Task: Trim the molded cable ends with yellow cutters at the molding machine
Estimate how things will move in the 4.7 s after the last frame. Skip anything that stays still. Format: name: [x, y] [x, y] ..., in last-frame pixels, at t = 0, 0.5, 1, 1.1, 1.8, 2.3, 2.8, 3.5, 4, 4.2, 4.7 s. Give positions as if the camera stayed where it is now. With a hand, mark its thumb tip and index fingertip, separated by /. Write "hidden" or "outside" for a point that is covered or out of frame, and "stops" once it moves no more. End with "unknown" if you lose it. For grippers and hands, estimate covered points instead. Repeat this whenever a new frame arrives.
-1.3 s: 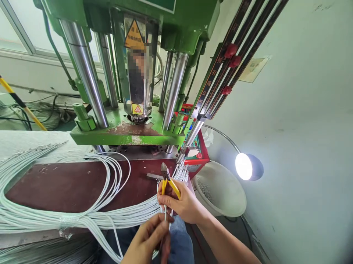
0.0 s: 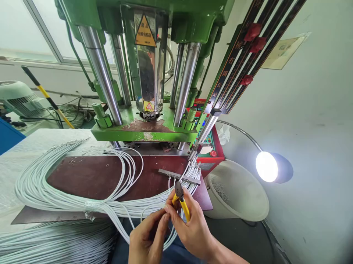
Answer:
yellow-handled cutters: [180, 198] [173, 212] [170, 215] [169, 214] [168, 214] [177, 199] [180, 183] [176, 210] [174, 209] [173, 208] [171, 208]
single white cable with molded end: [164, 214] [142, 207] [145, 211] [145, 211] [145, 210] [149, 208] [148, 223] [129, 220] [132, 222] [131, 222] [123, 220]
right hand: [168, 209]/[168, 206] [168, 225]/[166, 206] [171, 227]/[167, 206] [171, 225]/[166, 204] [169, 221]/[167, 210] [164, 211]/[166, 212] [171, 202]/[172, 199] [183, 216]/[175, 202] [183, 214]/[173, 197] [180, 213]/[171, 197] [176, 212]/[172, 203]

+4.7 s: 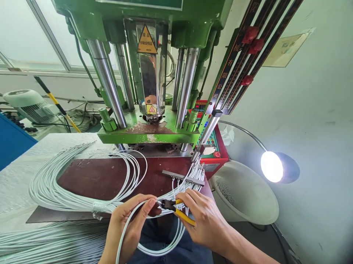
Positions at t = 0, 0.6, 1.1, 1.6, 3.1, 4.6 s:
yellow-handled cutters: [175, 208] [176, 206] [194, 190] [191, 197] [246, 182] [218, 189]
single white cable with molded end: [130, 218] [132, 220] [139, 221] [178, 220] [200, 221] [174, 181]
left hand: [155, 202]/[160, 204] [155, 202]/[161, 205] [159, 206]/[165, 206] [183, 215]/[193, 226] [195, 244]/[197, 256] [172, 193]/[172, 182]
right hand: [180, 212]/[176, 203] [181, 209]/[177, 201] [183, 200]/[179, 200] [182, 200]/[181, 197] [232, 189]/[230, 187] [212, 191]/[210, 182]

